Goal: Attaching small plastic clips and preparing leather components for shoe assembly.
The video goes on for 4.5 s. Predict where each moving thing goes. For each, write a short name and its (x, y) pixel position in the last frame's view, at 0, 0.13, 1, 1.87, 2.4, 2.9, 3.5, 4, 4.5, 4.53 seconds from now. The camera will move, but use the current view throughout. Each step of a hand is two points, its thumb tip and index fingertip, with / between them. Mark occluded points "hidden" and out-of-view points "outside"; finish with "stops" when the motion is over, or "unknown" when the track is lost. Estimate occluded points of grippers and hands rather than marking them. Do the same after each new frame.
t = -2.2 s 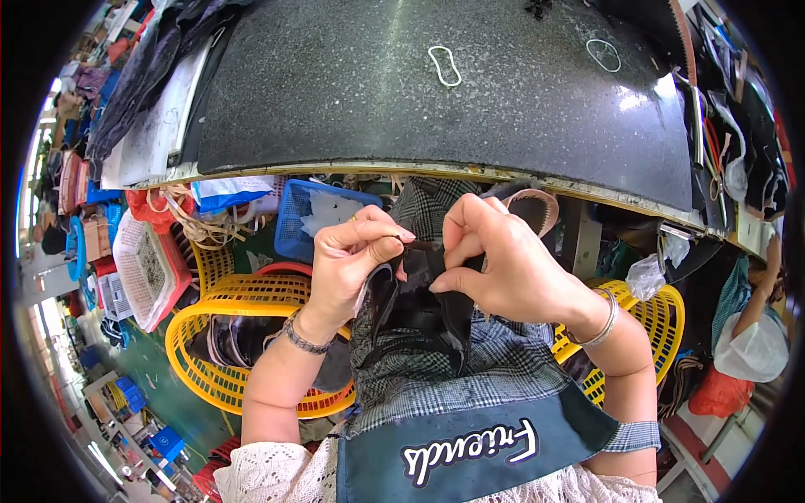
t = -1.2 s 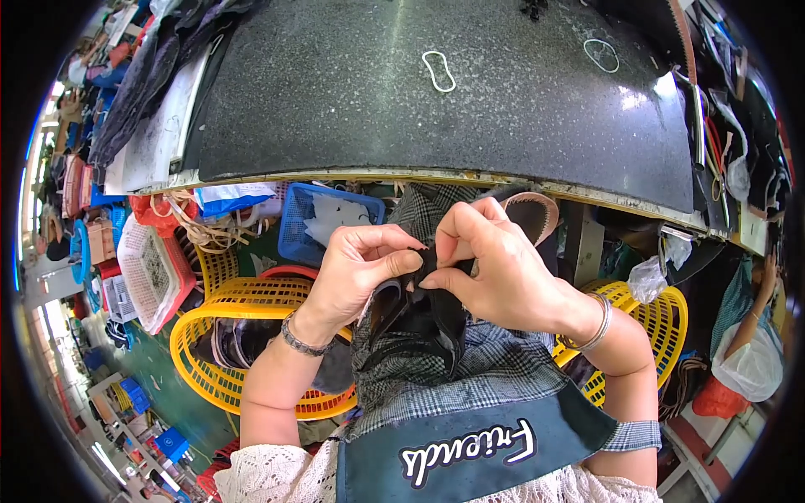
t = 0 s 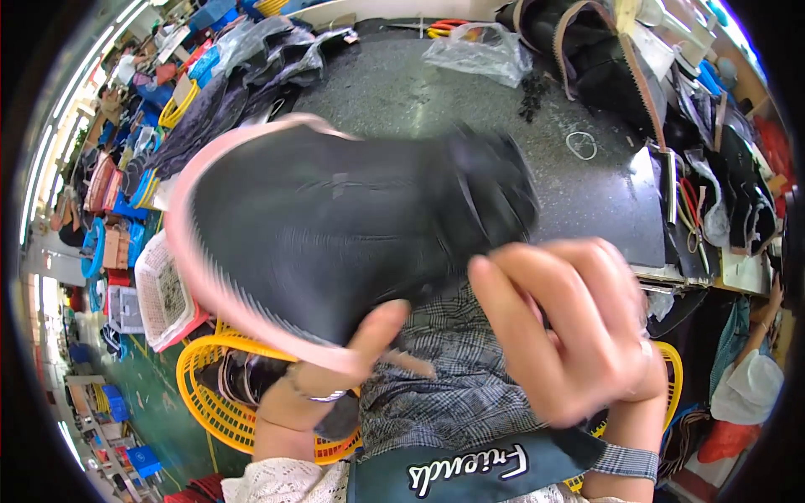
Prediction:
black leather boot upper with pink trim: (346, 239) (370, 273) (392, 262) (675, 114) (669, 108) stops
black leather boot upper with pink trim: (226, 107) (226, 107) (226, 107) (226, 107) (200, 67) (470, 335) (479, 351) (486, 358) (498, 334) (498, 335)
left hand: (410, 326)/(411, 263) (447, 298)/(440, 240) (477, 240)/(443, 176) (303, 143)/(296, 103) (213, 174)/(210, 154) (441, 389)/(441, 376) (461, 317)/(466, 315) (404, 396)/(436, 361) (443, 408)/(460, 348) (441, 407)/(457, 351)
right hand: (511, 310)/(502, 271) (483, 238)/(483, 205) (468, 252)/(495, 184) (684, 95)/(704, 100) (529, 92)/(522, 75) (451, 401)/(440, 374) (499, 333)/(493, 327) (458, 357)/(442, 345) (524, 114)/(541, 122) (525, 118)/(540, 122)

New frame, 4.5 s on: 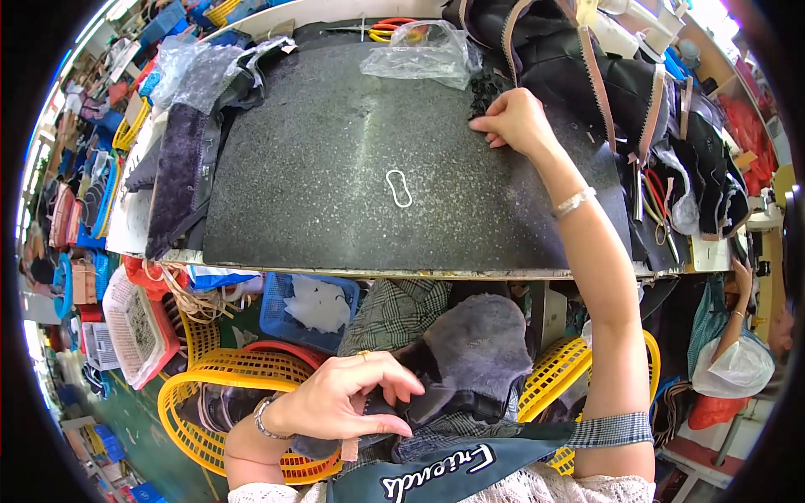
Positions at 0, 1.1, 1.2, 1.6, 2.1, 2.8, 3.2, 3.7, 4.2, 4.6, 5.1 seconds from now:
black leather boot upper with pink trim: (455, 367) (431, 415) (401, 447) (422, 379) (443, 366) (442, 367) (437, 364) (470, 344) (424, 330) (425, 341) (401, 367)
small black zipper slider: (472, 122) (468, 360) (472, 352) (449, 327) (427, 303) (424, 316) (419, 341) hidden hidden hidden hidden
left hand: (409, 437)/(417, 384) (403, 413)/(408, 404) (360, 396)/(360, 390) (409, 348)/(409, 348) (433, 341)/(408, 313) (439, 344)/(411, 301) (409, 335)/(415, 318) (414, 344)/(415, 341) (399, 350)/(404, 346) (410, 367)/(417, 363) (369, 333)/(371, 333)
right hand: (475, 121)/(491, 124) (486, 353)/(470, 353) (488, 345)/(472, 346) (447, 326)/(440, 324) (439, 308)/(435, 300) (436, 316)/(433, 309) (437, 340)/(439, 334) (520, 345)/(518, 321) (438, 366)/(435, 355) (430, 349)/(420, 334) (409, 346)/(411, 345)

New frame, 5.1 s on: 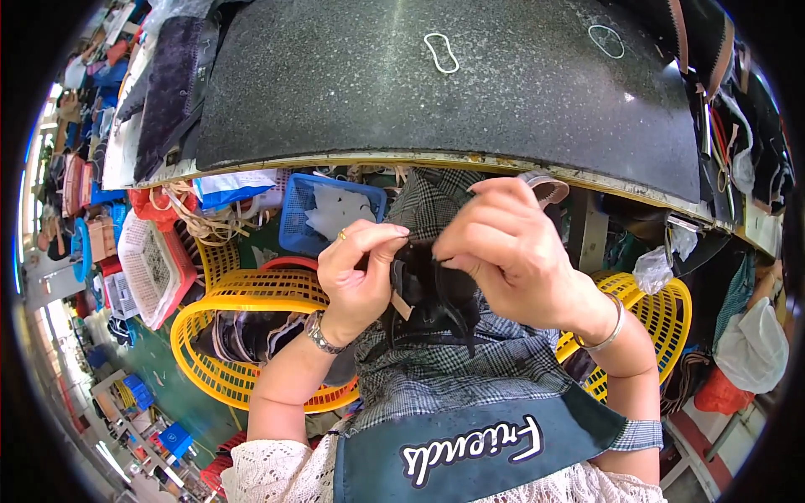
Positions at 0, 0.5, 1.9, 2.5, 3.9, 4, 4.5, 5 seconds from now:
black leather boot upper with pink trim: (443, 283) (439, 288) (442, 294) (446, 294) hidden hidden (275, 127) (368, 140)
left hand: (398, 236)/(400, 236) (403, 236)/(404, 228) (413, 245)/(418, 240) (424, 250)/(434, 247) (105, 208)/(71, 166) (92, 137)/(74, 119) (384, 138)/(374, 100) (415, 255)/(412, 227)
right hand: (452, 255)/(455, 253) (441, 256)/(450, 231) (451, 289)/(428, 262) (459, 284)/(452, 257) (416, 319)/(460, 340) (370, 164)/(390, 45) (415, 136)/(406, 71) (548, 30)/(555, 12)

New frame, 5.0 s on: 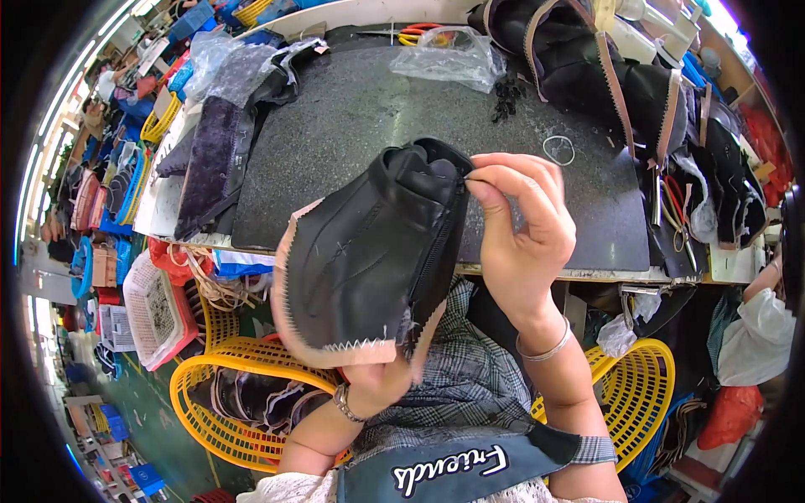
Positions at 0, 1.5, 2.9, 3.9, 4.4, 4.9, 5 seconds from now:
black leather boot upper with pink trim: (371, 258) (758, 180) (676, 132) stops
black leather boot upper with pink trim: (218, 157) (218, 157) (428, 335) (436, 342) (464, 345) stops
left hand: (401, 335)/(399, 316) (488, 260)/(480, 218) (292, 373)/(368, 328) (398, 344)/(406, 315) (414, 371)/(435, 368) (405, 341)/(414, 338) (409, 336)/(412, 331)
right hand: (486, 182)/(486, 175) (729, 183)/(745, 198) (423, 371)/(445, 350) (421, 307)/(433, 290) (463, 246)/(469, 248) (476, 153)/(480, 150) (469, 184)/(469, 180)

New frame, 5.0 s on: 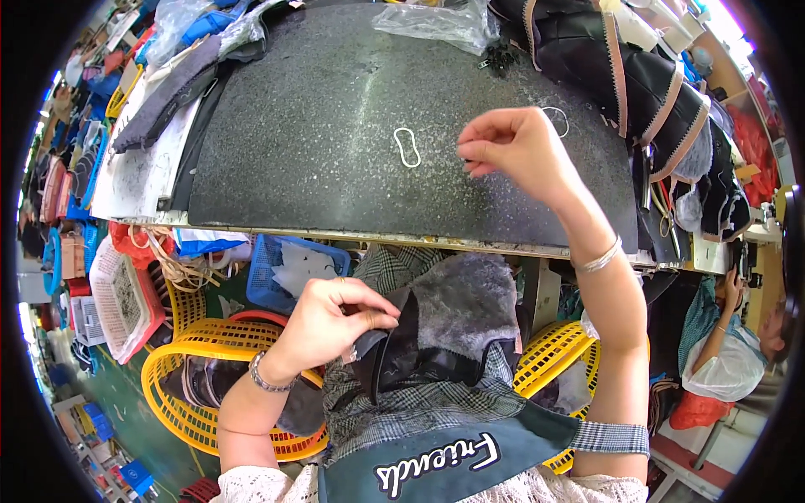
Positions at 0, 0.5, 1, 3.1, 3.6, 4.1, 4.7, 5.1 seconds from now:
black leather boot upper with pink trim: (440, 323) (433, 331) (431, 337) (423, 305) (418, 314) (399, 347) stops
small black zipper slider: (463, 158) (406, 281) (393, 265) hidden hidden hidden hidden hidden
left hand: (391, 318)/(394, 312) (408, 309)/(382, 256) (414, 319)/(386, 255) (392, 321)/(400, 320) (381, 310)/(386, 305) (377, 306)/(379, 297) (378, 311)/(382, 300) (384, 314)/(388, 301)
right hand: (463, 148)/(462, 144) (415, 266)/(424, 270) (409, 266)/(405, 261) (433, 330)/(431, 323) (415, 319)/(418, 313) (411, 319)/(413, 299) (413, 319)/(420, 302) (413, 319)/(423, 302)

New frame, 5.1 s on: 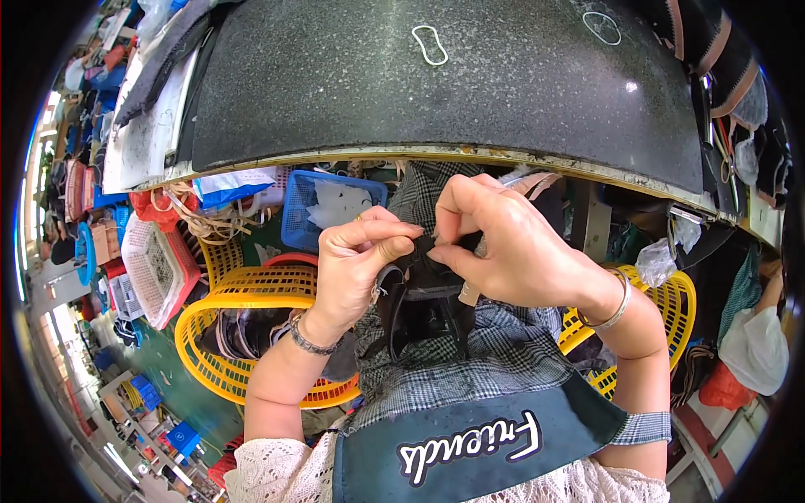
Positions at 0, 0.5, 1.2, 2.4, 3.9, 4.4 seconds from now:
black leather boot upper with pink trim: (430, 287) (434, 287) (435, 269) (142, 113) (302, 197) (347, 148)
left hand: (411, 248)/(415, 231) (417, 249)/(422, 232) (419, 240)/(425, 243) (310, 123)/(297, 92) (434, 179)/(386, 77) unknown
right hand: (446, 252)/(457, 231) (445, 254)/(458, 235) (465, 319)/(435, 302) (340, 83)/(220, 58) (436, 141)/(476, 12) (487, 154)/(494, 86)

